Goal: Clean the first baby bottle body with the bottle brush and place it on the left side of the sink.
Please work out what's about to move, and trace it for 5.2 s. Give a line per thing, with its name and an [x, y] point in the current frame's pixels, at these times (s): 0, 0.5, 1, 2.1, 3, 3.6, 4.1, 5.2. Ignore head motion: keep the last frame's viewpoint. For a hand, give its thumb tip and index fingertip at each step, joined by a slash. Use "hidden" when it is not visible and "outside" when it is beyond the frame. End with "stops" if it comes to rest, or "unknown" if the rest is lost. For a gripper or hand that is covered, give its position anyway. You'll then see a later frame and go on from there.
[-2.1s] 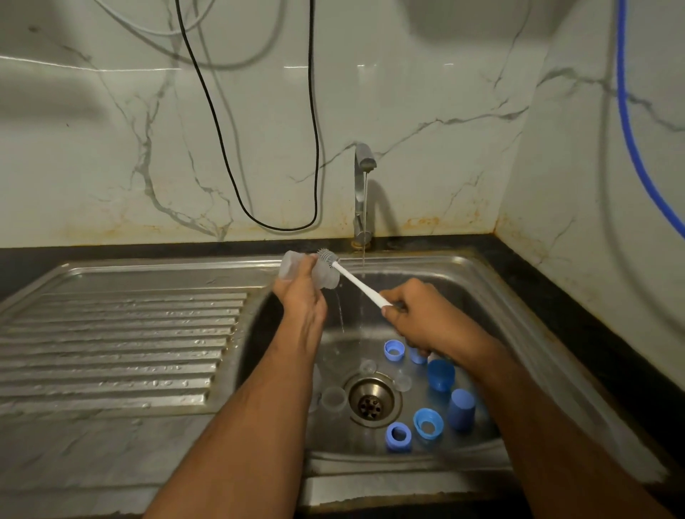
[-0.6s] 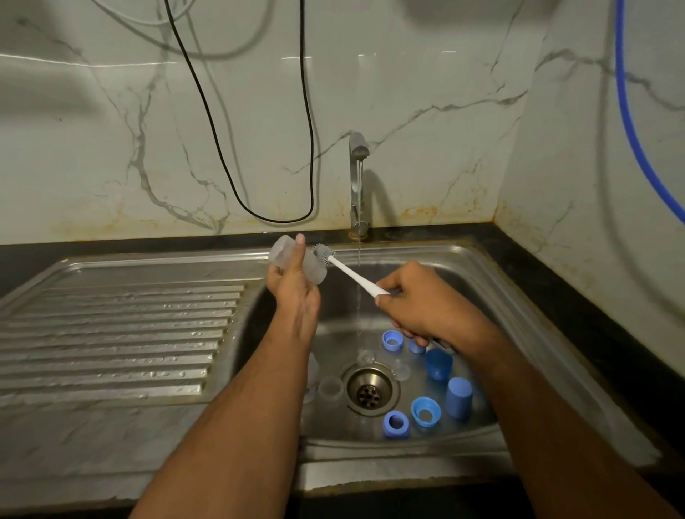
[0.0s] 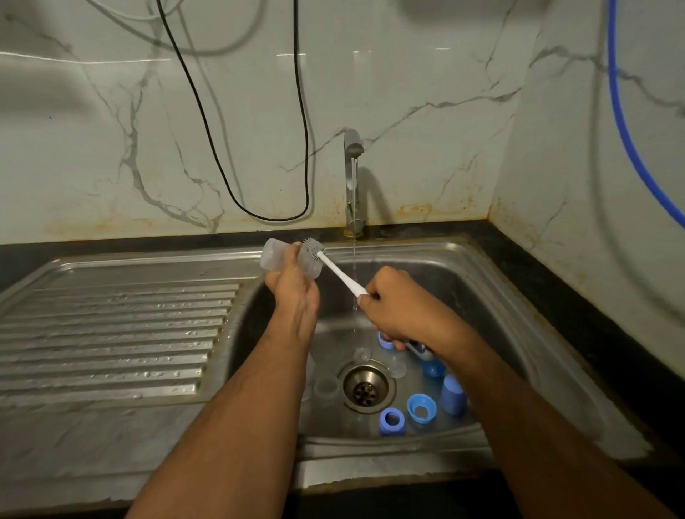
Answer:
clear baby bottle body: [291, 259] [294, 255] [298, 258] [288, 262] [309, 262] stops
white bottle brush with grey bristles: [356, 289] [362, 286] [355, 287] [359, 291] [357, 277] [369, 277] [359, 279] [358, 279]
left hand: [303, 246]/[291, 251] [293, 237]/[287, 245] [310, 245]/[300, 250] [295, 238]/[286, 252] [280, 235]/[299, 246] [283, 236]/[301, 250] [278, 235]/[299, 249] [279, 243]/[301, 257]
right hand: [362, 295]/[366, 305] [370, 292]/[371, 305] [359, 294]/[363, 301] [364, 298]/[367, 307] [373, 286]/[369, 295] [387, 282]/[380, 292] [377, 286]/[370, 296] [377, 287]/[373, 304]

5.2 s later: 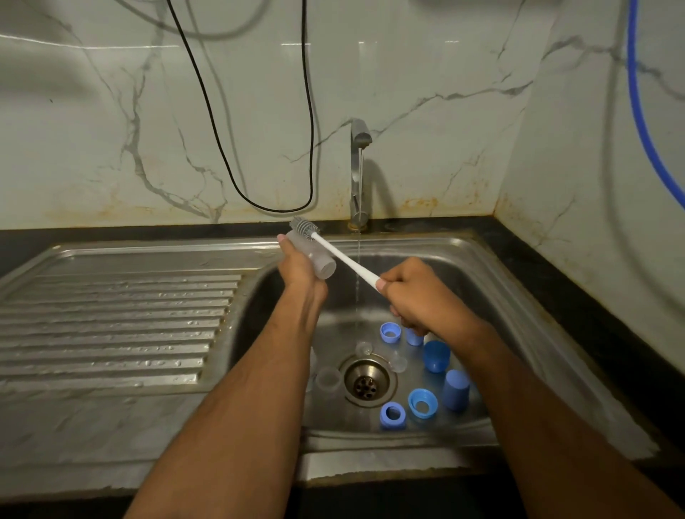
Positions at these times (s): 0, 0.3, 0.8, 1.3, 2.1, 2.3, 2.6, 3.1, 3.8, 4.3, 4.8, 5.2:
clear baby bottle body: [311, 254] [311, 264] [299, 261] [303, 260] [294, 252] [304, 261] [310, 256] [302, 252] [322, 255] [327, 265] [353, 263] [359, 265]
white bottle brush with grey bristles: [363, 272] [368, 281] [371, 283] [377, 280] [389, 295] [373, 279] [360, 274] [365, 273] [405, 251] [393, 276] [448, 259] [441, 261]
left hand: [282, 234]/[304, 249] [284, 225]/[301, 244] [273, 236]/[290, 248] [270, 235]/[294, 248] [275, 235]/[288, 248] [285, 242]/[302, 245] [287, 229]/[305, 241] [277, 230]/[298, 239] [337, 245]/[321, 231] [336, 259]/[319, 240] [364, 263]/[351, 243] [372, 268]/[355, 244]
right hand: [382, 280]/[378, 297] [387, 287]/[381, 298] [394, 288]/[388, 300] [400, 286]/[395, 298] [410, 295]/[412, 311] [394, 284]/[389, 294] [374, 280]/[370, 289] [385, 281]/[383, 296] [420, 256]/[416, 271] [413, 277]/[419, 289] [467, 266]/[479, 288] [456, 265]/[462, 292]

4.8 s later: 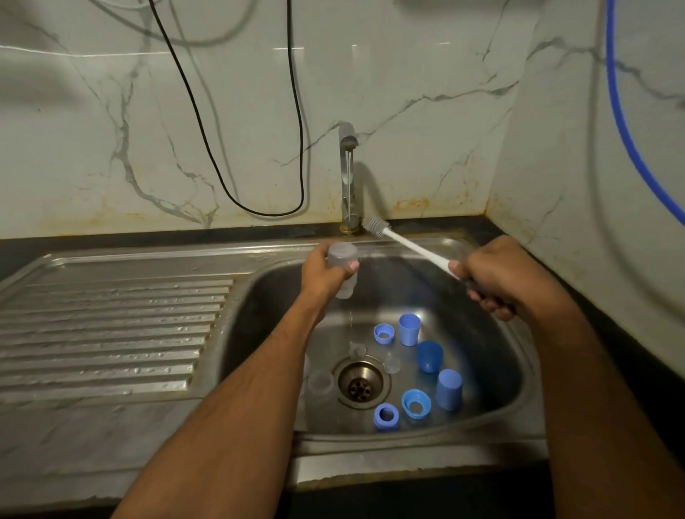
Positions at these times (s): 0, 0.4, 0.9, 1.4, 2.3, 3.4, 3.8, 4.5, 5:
clear baby bottle body: [344, 265] [350, 267] [356, 266] [343, 267] [351, 278] [354, 286] [352, 279] [349, 275] [325, 265]
white bottle brush with grey bristles: [436, 259] [430, 262] [428, 261] [426, 262] [424, 263] [423, 260] [423, 260] [421, 263] [406, 287]
left hand: [354, 265]/[341, 245] [363, 270]/[346, 246] [358, 255]/[333, 257] [338, 252]/[337, 271] [345, 264]/[346, 277] [364, 290]/[344, 271] [362, 284]/[344, 265] [362, 288]/[342, 267] [335, 276]/[309, 263]
right hand: [455, 265]/[467, 287] [444, 265]/[451, 291] [442, 265]/[450, 292] [441, 266]/[449, 291] [437, 266]/[444, 289] [438, 266]/[445, 286] [438, 265]/[445, 285] [436, 267]/[443, 286] [418, 287]/[429, 297]

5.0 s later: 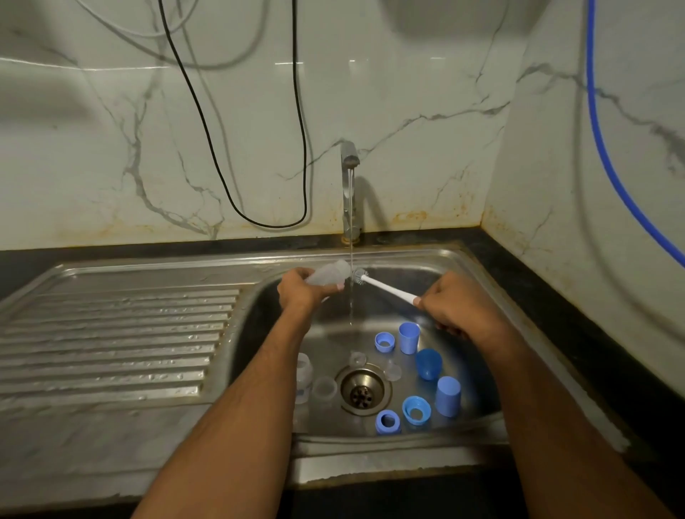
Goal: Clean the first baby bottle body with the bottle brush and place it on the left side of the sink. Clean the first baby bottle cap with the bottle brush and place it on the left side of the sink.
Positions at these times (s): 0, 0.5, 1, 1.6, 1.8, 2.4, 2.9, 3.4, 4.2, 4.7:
clear baby bottle body: [327, 275] [273, 257] [132, 273] [96, 282] stops
white bottle brush with grey bristles: [406, 296] [360, 291] [216, 283] [214, 281] [215, 282] [221, 284] [307, 301] [404, 296] [423, 286] [424, 283]
left hand: [337, 286]/[313, 274] [291, 254]/[261, 235] [144, 275]/[118, 255] [105, 283]/[77, 263] [107, 285]/[80, 264] [98, 300]/[69, 280] [125, 314]/[98, 300] [314, 290]/[304, 282] [392, 343]/[384, 324] [384, 344]/[380, 333]
right hand: [417, 297]/[427, 307] [370, 293]/[377, 313] [224, 286]/[233, 301] [226, 286]/[227, 293] [226, 287]/[228, 295] [234, 289]/[234, 296] [319, 306]/[323, 321] [417, 300]/[426, 321] [435, 291]/[442, 300] [435, 288]/[442, 300]

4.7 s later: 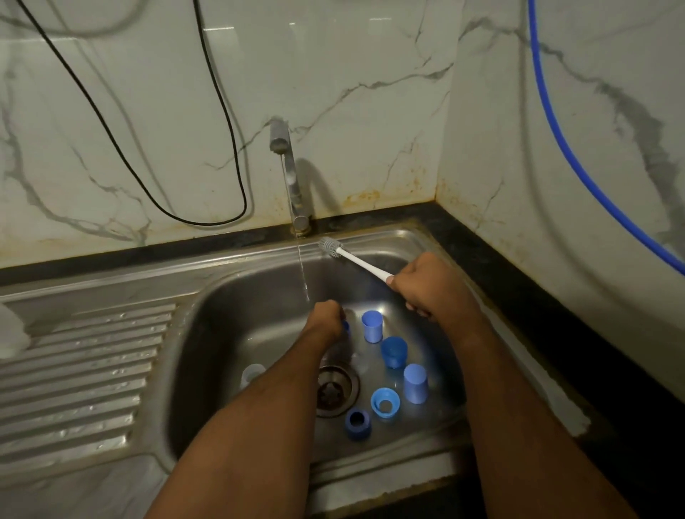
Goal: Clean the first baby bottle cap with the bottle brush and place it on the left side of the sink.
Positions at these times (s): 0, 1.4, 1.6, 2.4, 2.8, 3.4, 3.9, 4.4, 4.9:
white bottle brush with grey bristles: [379, 273] [347, 304] [346, 296] [350, 304] [348, 306] [348, 289] [353, 292] [351, 297] [352, 299]
periwinkle blue bottle ring cap: [345, 327] [267, 284] [271, 286] [273, 287] [275, 285] stops
left hand: [348, 337]/[342, 325] [271, 276]/[281, 278] stops
right hand: [391, 277]/[399, 289] [362, 305]/[370, 316] [360, 297]/[366, 298] [369, 301]/[369, 303] [368, 300]/[373, 307] [370, 288]/[371, 297] [374, 291]/[377, 293] [369, 293]/[376, 303] [371, 297]/[379, 304]

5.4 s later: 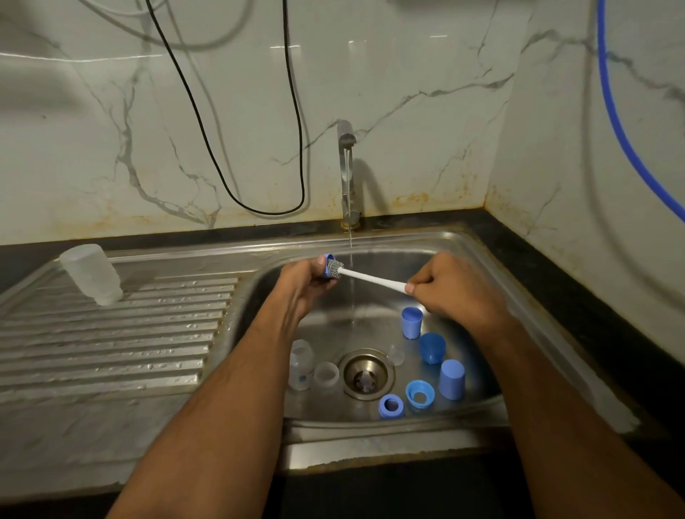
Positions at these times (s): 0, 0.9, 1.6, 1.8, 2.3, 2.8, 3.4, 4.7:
white bottle brush with grey bristles: [393, 285] [404, 284] [392, 283] [388, 277] [390, 274] [383, 283] [385, 272] [374, 270]
periwinkle blue bottle ring cap: [329, 265] [306, 261] [318, 266] [329, 263] [323, 258] [318, 262] [324, 252] [321, 251]
left hand: [323, 273]/[325, 266] [302, 268]/[305, 259] [320, 274]/[320, 260] [329, 272]/[327, 260] [322, 272]/[322, 255] [316, 260]/[320, 254] [323, 254]/[322, 250] [318, 257]/[317, 244]
right hand: [413, 284]/[415, 294] [423, 283]/[421, 290] [406, 283]/[406, 285] [403, 281]/[401, 282] [406, 276]/[404, 278] [400, 283]/[398, 290] [399, 275]/[399, 283] [385, 273]/[387, 282]

